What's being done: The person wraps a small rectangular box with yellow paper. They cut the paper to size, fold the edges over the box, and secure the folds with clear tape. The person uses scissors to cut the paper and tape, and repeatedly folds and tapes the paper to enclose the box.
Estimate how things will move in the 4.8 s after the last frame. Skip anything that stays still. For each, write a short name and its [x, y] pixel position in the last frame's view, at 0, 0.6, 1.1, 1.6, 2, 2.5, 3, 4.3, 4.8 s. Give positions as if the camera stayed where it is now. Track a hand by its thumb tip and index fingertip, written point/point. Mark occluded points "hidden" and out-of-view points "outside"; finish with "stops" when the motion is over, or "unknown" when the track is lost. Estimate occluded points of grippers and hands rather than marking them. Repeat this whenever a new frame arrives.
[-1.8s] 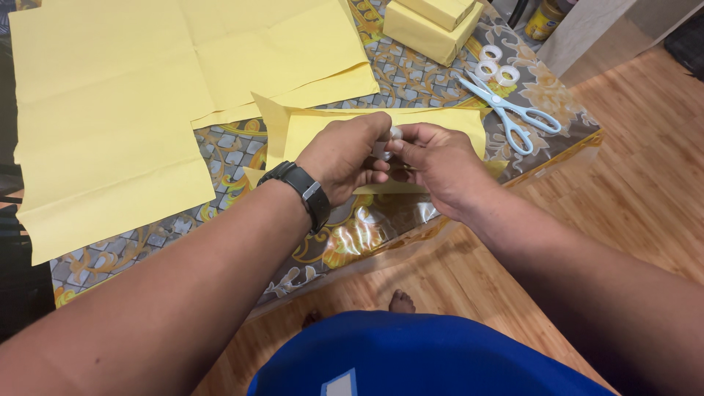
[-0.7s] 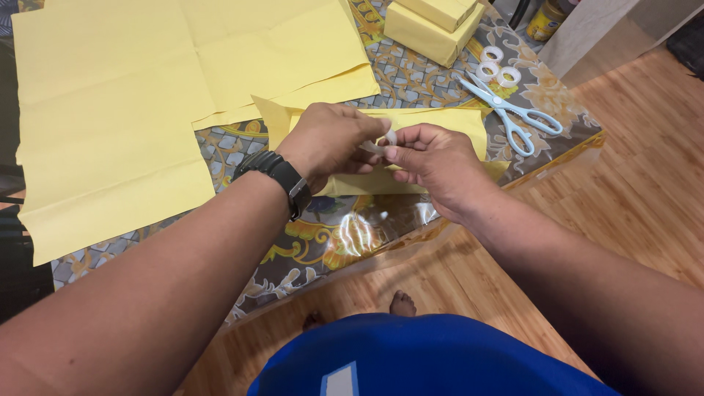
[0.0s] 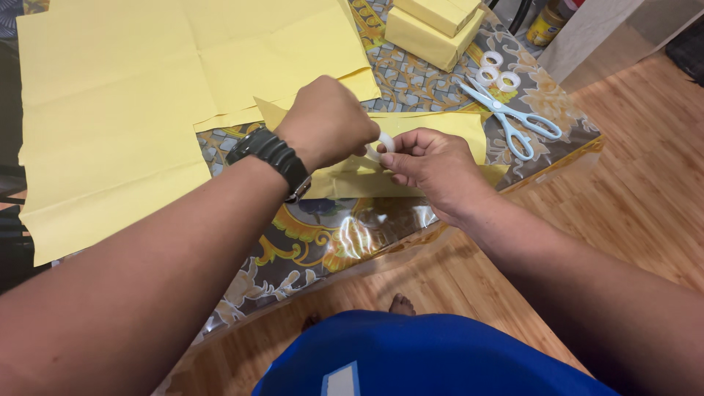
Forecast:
roll of clear tape: [382, 146] [384, 151] [384, 155] [380, 145] [382, 141] [372, 126] [372, 131] [376, 139] [377, 139]
left hand: [371, 129]/[359, 142] [365, 130]/[357, 123] [370, 132]/[361, 121] [383, 136]/[373, 139] [377, 138]/[376, 139] [382, 136]/[369, 138] [385, 145]/[368, 144] [383, 159]/[378, 156] [381, 159]/[380, 155]
right hand: [386, 156]/[385, 151] [382, 160]/[385, 153] [386, 159]/[387, 155] [388, 149]/[387, 144] [392, 144]/[391, 140] [404, 132]/[404, 125] [390, 132]/[386, 127] [385, 125]/[389, 125] [384, 130]/[390, 126]

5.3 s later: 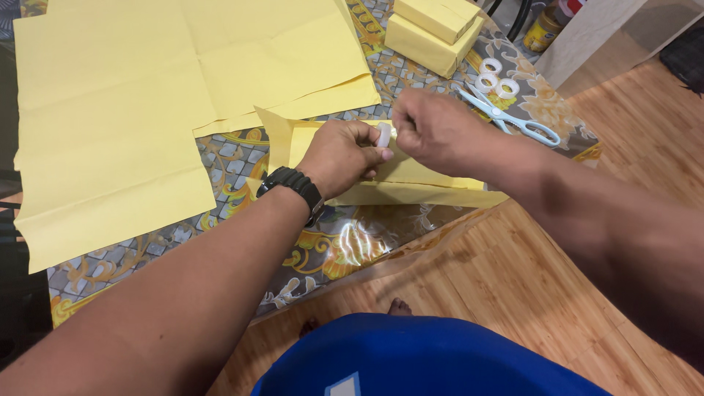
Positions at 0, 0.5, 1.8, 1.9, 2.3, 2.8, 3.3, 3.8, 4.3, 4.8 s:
roll of clear tape: [384, 135] [385, 138] [385, 133] [386, 133] [386, 135] [386, 136] [381, 130] [378, 126] [380, 125] [375, 148]
left hand: [389, 154]/[385, 153] [390, 157]/[386, 154] [385, 141]/[383, 144] [382, 141]/[384, 141] [379, 134]/[389, 136] [379, 131]/[391, 133] [376, 121]/[388, 129] [370, 121]/[383, 123] [386, 130]/[382, 113] [385, 130]/[386, 140]
right hand: [405, 134]/[407, 129] [399, 129]/[398, 126] [416, 124]/[406, 117] [409, 130]/[394, 118] [398, 122]/[392, 118] [395, 114]/[399, 119] [406, 100]/[404, 108] [398, 119]/[402, 102] [395, 115]/[401, 89] [388, 126]/[389, 92]

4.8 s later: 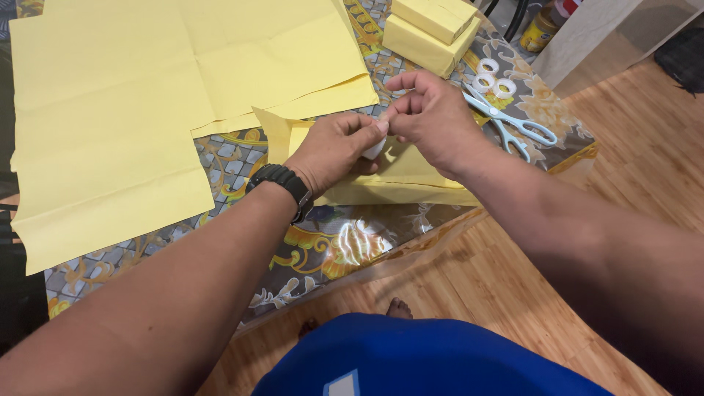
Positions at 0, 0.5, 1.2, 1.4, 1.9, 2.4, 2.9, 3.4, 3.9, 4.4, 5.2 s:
roll of clear tape: [374, 143] [366, 135] [374, 129] [373, 131] [426, 100] [453, 86] [433, 120] [422, 138] [431, 128] [438, 116] [419, 143]
box partly wrapped in yellow paper: [380, 160] [380, 160] [380, 160] [380, 160] [379, 146] [388, 142] [391, 147] [388, 146] stops
left hand: [383, 125]/[385, 135] [368, 112]/[375, 121] [378, 107]/[376, 118] [381, 105]/[376, 119] [389, 189]/[384, 152] [392, 174]/[387, 169] [395, 164]/[388, 162] [395, 160]/[388, 156] [405, 186]/[382, 158] [391, 184]/[388, 179] [390, 167]/[388, 162]
right hand: [386, 120]/[388, 87] [399, 124]/[400, 78] [389, 149]/[378, 96] [381, 145]/[370, 113] [428, 85]/[430, 89] [465, 78]/[469, 79] [448, 112]/[446, 121] [426, 131]/[433, 138] [438, 120]/[445, 128] [446, 107]/[451, 115] [424, 137]/[430, 145]

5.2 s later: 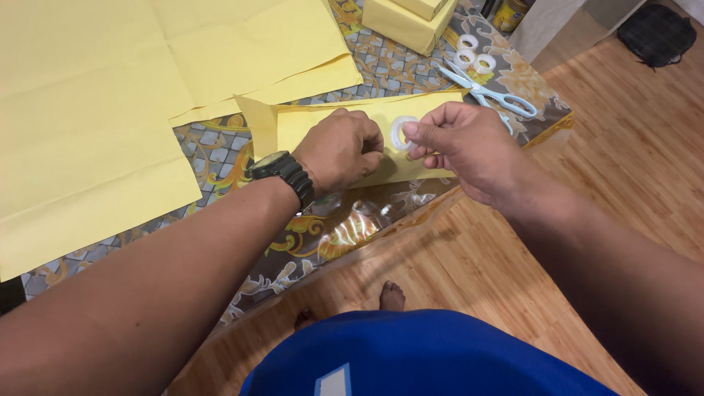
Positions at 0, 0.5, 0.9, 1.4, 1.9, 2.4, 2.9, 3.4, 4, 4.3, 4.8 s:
roll of clear tape: [405, 133] [399, 142] [396, 143] [393, 140] [390, 141] [390, 142] [389, 138] [388, 137] stops
left hand: [376, 159]/[373, 154] [371, 160]/[369, 153] [373, 157]/[370, 151] [373, 160]/[370, 152] [368, 174]/[380, 169] [365, 180]/[377, 175] [367, 184]/[379, 172] [366, 174]/[385, 163] stops
right hand: [409, 127]/[416, 134] [400, 140]/[407, 142] [396, 147]/[405, 149] [388, 144]/[401, 143] [385, 145]/[402, 146] [385, 145]/[401, 146] [381, 145]/[399, 139] [397, 149]/[385, 123] [398, 150]/[384, 122] [388, 148]/[377, 114] [391, 150]/[377, 119]

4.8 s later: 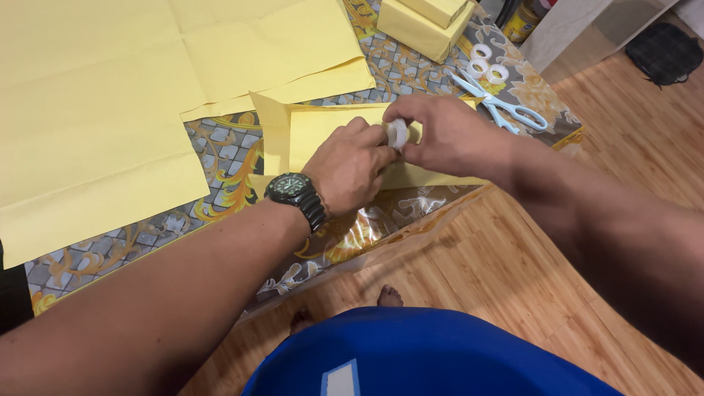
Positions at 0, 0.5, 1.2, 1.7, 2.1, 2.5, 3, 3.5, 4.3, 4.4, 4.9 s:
roll of clear tape: [398, 133] [394, 133] [392, 134] [391, 133] [389, 134] [390, 132] [383, 134] [382, 126] [383, 125] stops
light blue scissors: [494, 105] [494, 105] [494, 105] [494, 105] [494, 105] [494, 105] [498, 110] [527, 113] [489, 143] [483, 143] [467, 146]
left hand: [378, 175]/[393, 160] [375, 171]/[394, 157] [392, 168]/[391, 161] [389, 166]/[388, 163] [386, 161]/[384, 151] [393, 154]/[388, 115] [391, 154]/[390, 124] [389, 146]/[390, 114] [388, 138]/[387, 116] [388, 139]/[389, 115] [392, 138]/[393, 114]
right hand: [401, 151]/[389, 119] [406, 151]/[396, 118] [405, 148]/[387, 118] [403, 150]/[381, 117] [395, 151]/[382, 116] [502, 119]/[512, 91] [511, 150]/[514, 122] [533, 136]/[531, 110] [511, 155]/[486, 133] [504, 154]/[480, 132] [480, 161]/[459, 136]

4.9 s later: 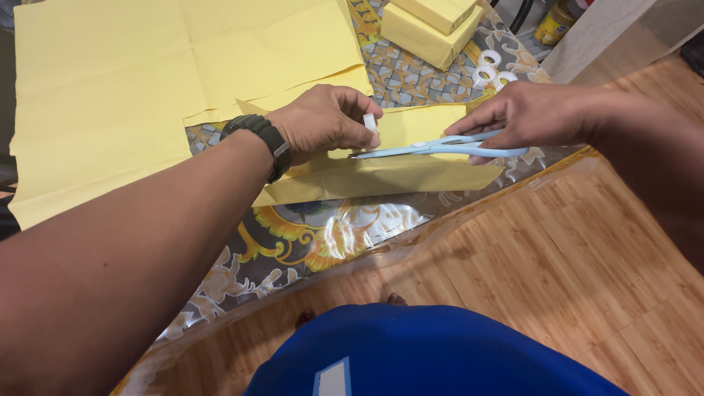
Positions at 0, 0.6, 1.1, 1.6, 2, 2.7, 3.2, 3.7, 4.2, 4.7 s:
roll of clear tape: [371, 125] [370, 120] [354, 110] [350, 110] [349, 108] [361, 102] [386, 95] [396, 105] [484, 98] [476, 125]
light blue scissors: [437, 147] [429, 150] [523, 115] [489, 124] [485, 104] stops
left hand: [375, 141]/[379, 117] [375, 136]/[380, 108] [360, 119]/[359, 99] [356, 116]/[359, 99] [354, 117]/[357, 100] [354, 99]/[362, 91] [369, 72]/[385, 91] [387, 83]/[400, 103] [428, 109]/[414, 125] [418, 176]/[420, 121]
right hand: [467, 163]/[450, 138] [454, 170]/[438, 143] [543, 137]/[524, 118] [513, 153]/[515, 127] [385, 208]/[374, 164] [395, 140]/[395, 92] [396, 114]/[393, 96] [404, 113]/[400, 108] [488, 114]/[484, 110] [470, 130]/[475, 134]

